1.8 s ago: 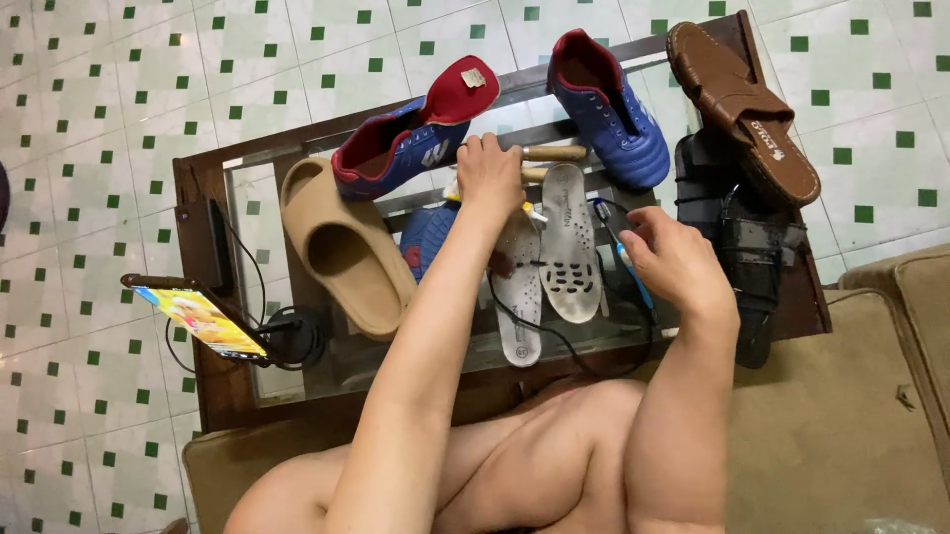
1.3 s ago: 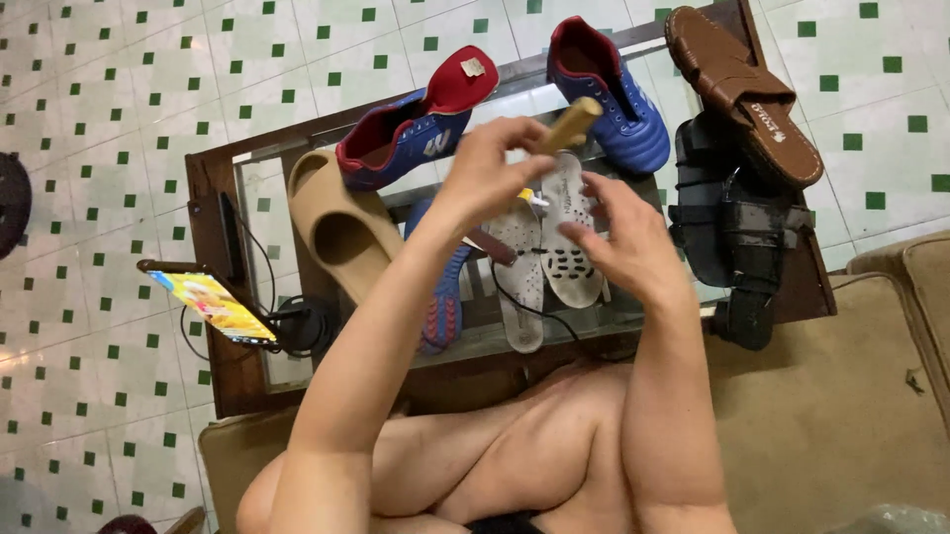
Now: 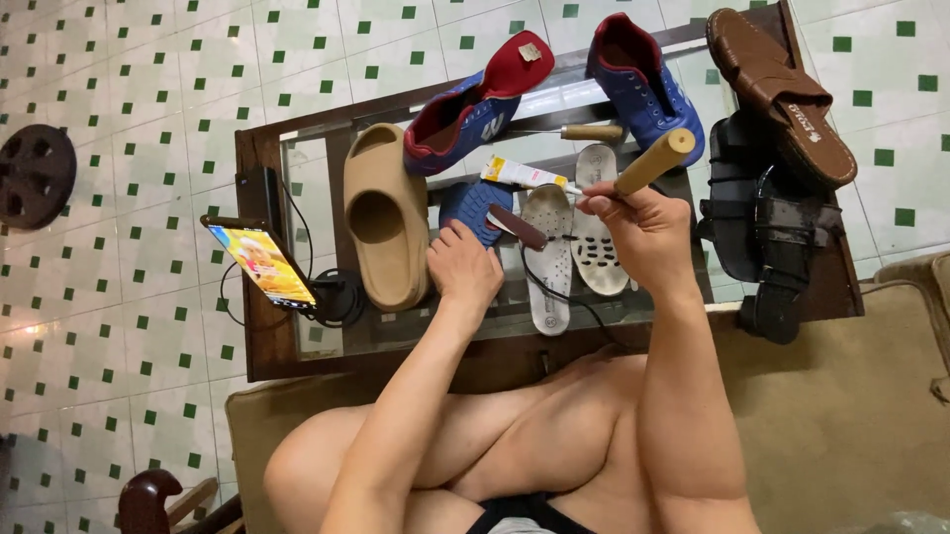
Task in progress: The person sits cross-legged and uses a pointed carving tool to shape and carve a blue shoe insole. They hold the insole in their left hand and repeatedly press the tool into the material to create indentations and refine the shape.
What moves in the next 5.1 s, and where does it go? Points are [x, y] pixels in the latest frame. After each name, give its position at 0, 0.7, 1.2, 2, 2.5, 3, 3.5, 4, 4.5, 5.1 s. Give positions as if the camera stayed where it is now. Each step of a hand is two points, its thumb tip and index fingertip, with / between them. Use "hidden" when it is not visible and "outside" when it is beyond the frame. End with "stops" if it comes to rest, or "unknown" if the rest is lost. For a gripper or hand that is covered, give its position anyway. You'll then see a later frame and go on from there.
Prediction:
blue shoe insole: [466, 225] [451, 301] [425, 343] [383, 320] [401, 325] [406, 324] [408, 328] [417, 330] stops
wooden-handled carving tool: [641, 172] [612, 209] [482, 310] [460, 319] [468, 330] [470, 332] [470, 326] [482, 323] [482, 297] [472, 333]
left hand: [492, 252]/[453, 223] [452, 312]/[449, 278] [439, 345]/[443, 336] [372, 284]/[430, 280] [394, 288]/[449, 288] [401, 293]/[455, 291] [406, 297]/[456, 292] [407, 303]/[465, 305] [400, 299]/[451, 280] [404, 303]/[452, 284]
right hand: [592, 195]/[583, 193] [532, 247]/[538, 239] [422, 330]/[440, 323] [422, 334]/[424, 330] [429, 351]/[431, 349] [430, 346]/[431, 339] [434, 334]/[431, 328] [443, 319]/[443, 319] [438, 301]/[443, 298] [436, 321]/[439, 315]

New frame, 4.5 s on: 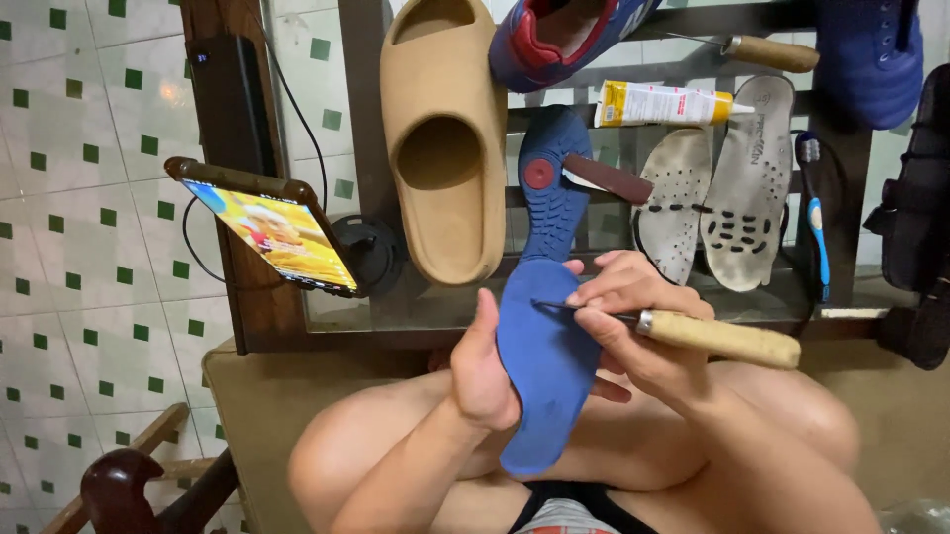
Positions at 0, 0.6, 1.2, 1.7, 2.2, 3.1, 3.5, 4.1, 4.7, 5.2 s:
blue shoe insole: [549, 360] [558, 370] [561, 375] [559, 374] [556, 370] [553, 384] [558, 387] stops
wooden-handled carving tool: [675, 328] [660, 393] [660, 388] [663, 389] [657, 385] [641, 414] [659, 409] [665, 404] [666, 400] [671, 409]
left hand: [490, 287]/[566, 256] [506, 303]/[576, 269] [512, 317]/[583, 280] [512, 326]/[582, 277] [517, 333]/[583, 270] [495, 317]/[587, 290] [503, 318]/[591, 289] [505, 316]/[599, 292] [505, 317]/[597, 291] [505, 325]/[591, 292]
right hand: [577, 314]/[588, 311] [568, 344]/[593, 349] [575, 337]/[596, 336] [582, 350]/[603, 350] [585, 337]/[604, 344] [562, 366]/[574, 367] [580, 359]/[597, 370] [587, 356]/[608, 360] [587, 351]/[613, 353] [596, 354]/[617, 353]

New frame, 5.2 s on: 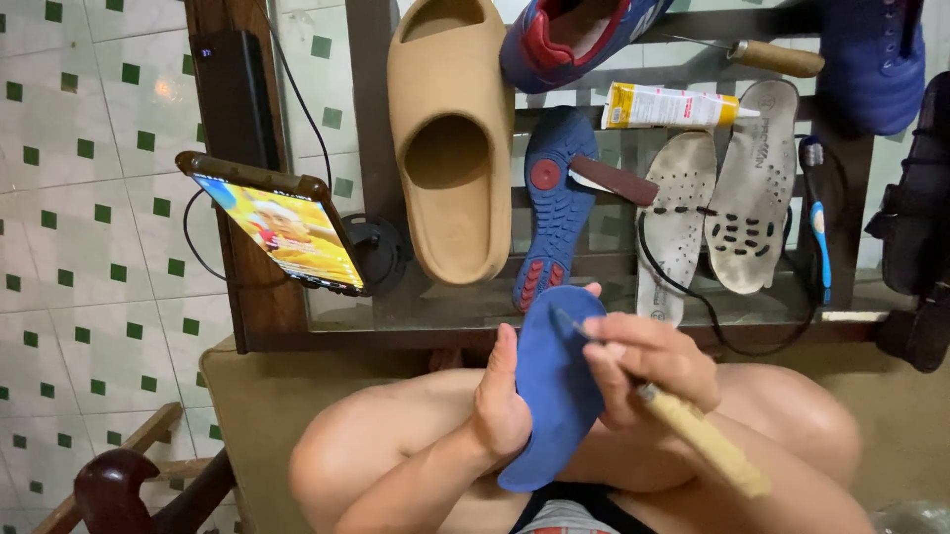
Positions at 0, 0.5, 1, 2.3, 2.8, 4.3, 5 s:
blue shoe insole: [560, 386] [549, 380] [546, 383] [520, 354] [487, 329] [574, 355] [574, 354]
wooden-handled carving tool: [668, 408] [662, 429] [654, 439] [730, 322] [641, 301] [688, 420] [671, 415]
left hand: [503, 323]/[588, 291] [493, 331]/[579, 293] [492, 340]/[574, 298] [442, 287]/[526, 242] [400, 301]/[488, 248] [490, 337]/[556, 308] [500, 357]/[558, 314]
right hand: [593, 353]/[614, 353] [579, 377]/[599, 376] [575, 383]/[594, 384] [653, 287]/[679, 285] [577, 340]/[587, 340] [619, 363]/[652, 363] [604, 349]/[645, 363]

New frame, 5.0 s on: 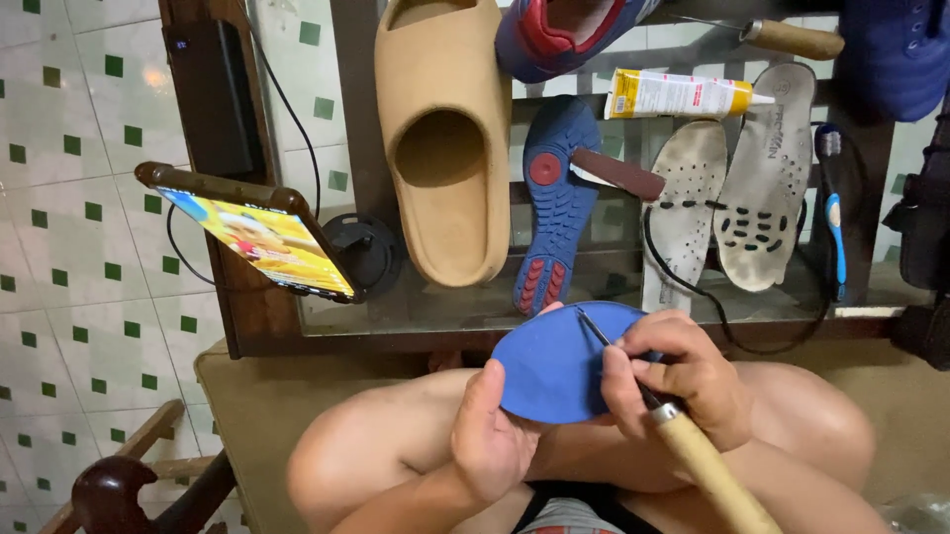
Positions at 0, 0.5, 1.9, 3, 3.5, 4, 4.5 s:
blue shoe insole: [576, 363] [583, 344] [582, 332] [587, 325] [579, 327] [575, 329] [572, 336]
wooden-handled carving tool: [678, 432] [628, 451] [616, 467] [620, 464] [644, 434] [662, 423] [658, 430]
left hand: [498, 368]/[558, 321] [506, 364]/[562, 324] [503, 373]/[551, 316] [494, 372]/[540, 311] [501, 365]/[543, 305] [492, 361]/[537, 302] [497, 364]/[544, 314]
right hand: [607, 359]/[651, 377] [563, 381]/[596, 399] [555, 396]/[587, 411] [565, 389]/[596, 412] [592, 357]/[616, 380] [592, 356]/[623, 372] [588, 377]/[611, 393]

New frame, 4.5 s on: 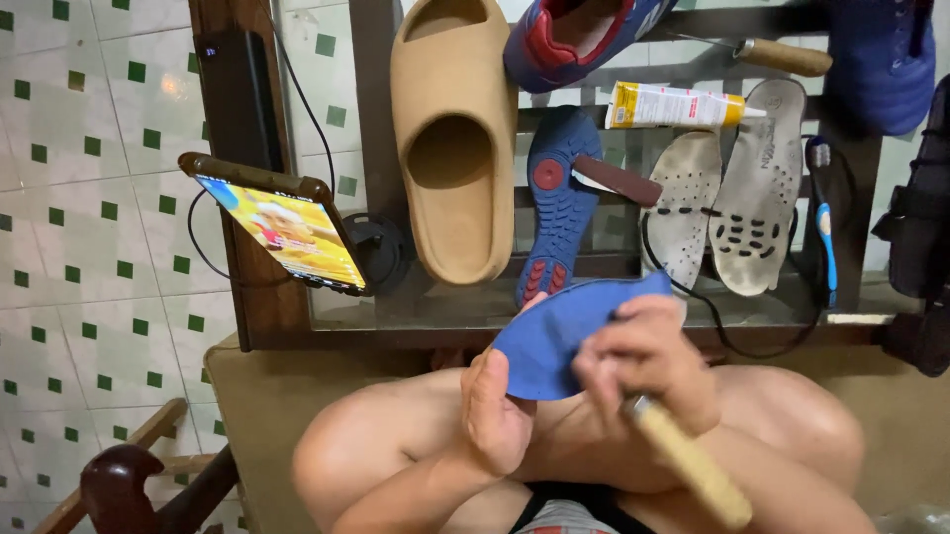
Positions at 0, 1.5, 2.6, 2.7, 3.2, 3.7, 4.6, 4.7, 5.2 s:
blue shoe insole: [572, 332] [574, 338] [524, 306] [515, 315] [494, 331] [489, 346] [503, 355] [501, 356] [520, 361]
wooden-handled carving tool: [653, 421] [654, 423] [561, 365] [572, 354] [566, 356] [567, 366] [566, 348] [571, 355] [576, 340]
left hand: [501, 357]/[546, 312] [499, 352]/[547, 355] [461, 301]/[471, 301] [476, 303]/[487, 311] [477, 342]/[499, 317] [391, 317]/[511, 263] [420, 303]/[526, 266] [413, 299]/[522, 261] [437, 297]/[546, 271]
right hand: [587, 372]/[608, 385] [587, 355]/[614, 376] [575, 408]/[560, 347] [584, 382]/[559, 327] [571, 386]/[561, 320] [583, 420]/[577, 373] [586, 368]/[572, 338] [595, 379]/[584, 343] [593, 355]/[580, 328]

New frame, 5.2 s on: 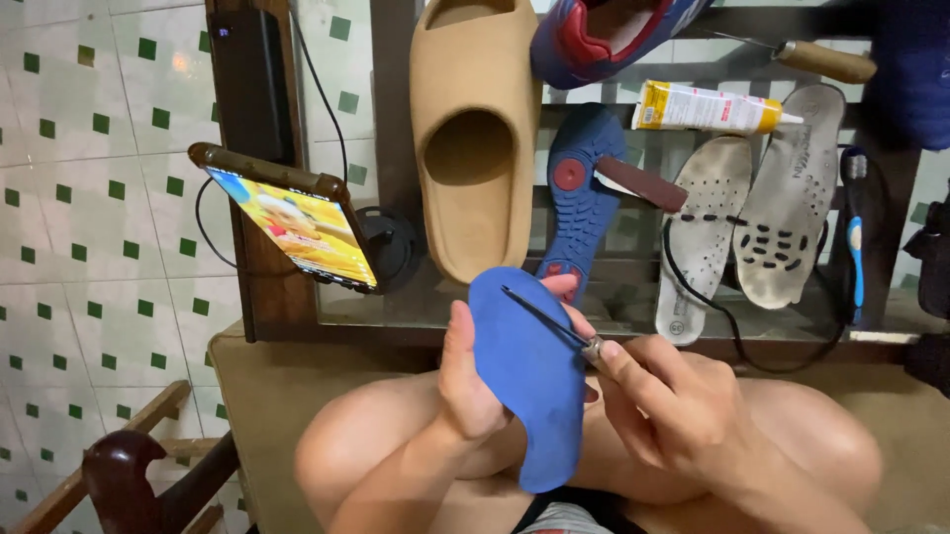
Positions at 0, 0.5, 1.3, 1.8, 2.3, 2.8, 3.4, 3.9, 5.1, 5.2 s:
blue shoe insole: [534, 371] [530, 376] [557, 384] [581, 383] [574, 391] [558, 392] [563, 391] stops
wooden-handled carving tool: [594, 352] [612, 348] [674, 318] [712, 273] [701, 263] [689, 269] [663, 292] [666, 278] [686, 264] [667, 276]
left hand: [452, 301]/[565, 277] [453, 303]/[566, 284] [490, 298]/[606, 303] [548, 269]/[650, 324] [546, 287]/[634, 283] [535, 292]/[616, 276] [533, 281]/[626, 279] [531, 280]/[628, 281] [537, 281]/[634, 291] [541, 281]/[629, 286]
right hand: [611, 367]/[600, 340] [642, 364]/[622, 342] [720, 342]/[686, 313] [768, 302]/[734, 264] [764, 282]/[724, 254] [742, 281]/[705, 261] [696, 306]/[669, 280] [705, 294]/[673, 272] [723, 275]/[702, 254] [700, 292]/[677, 267]

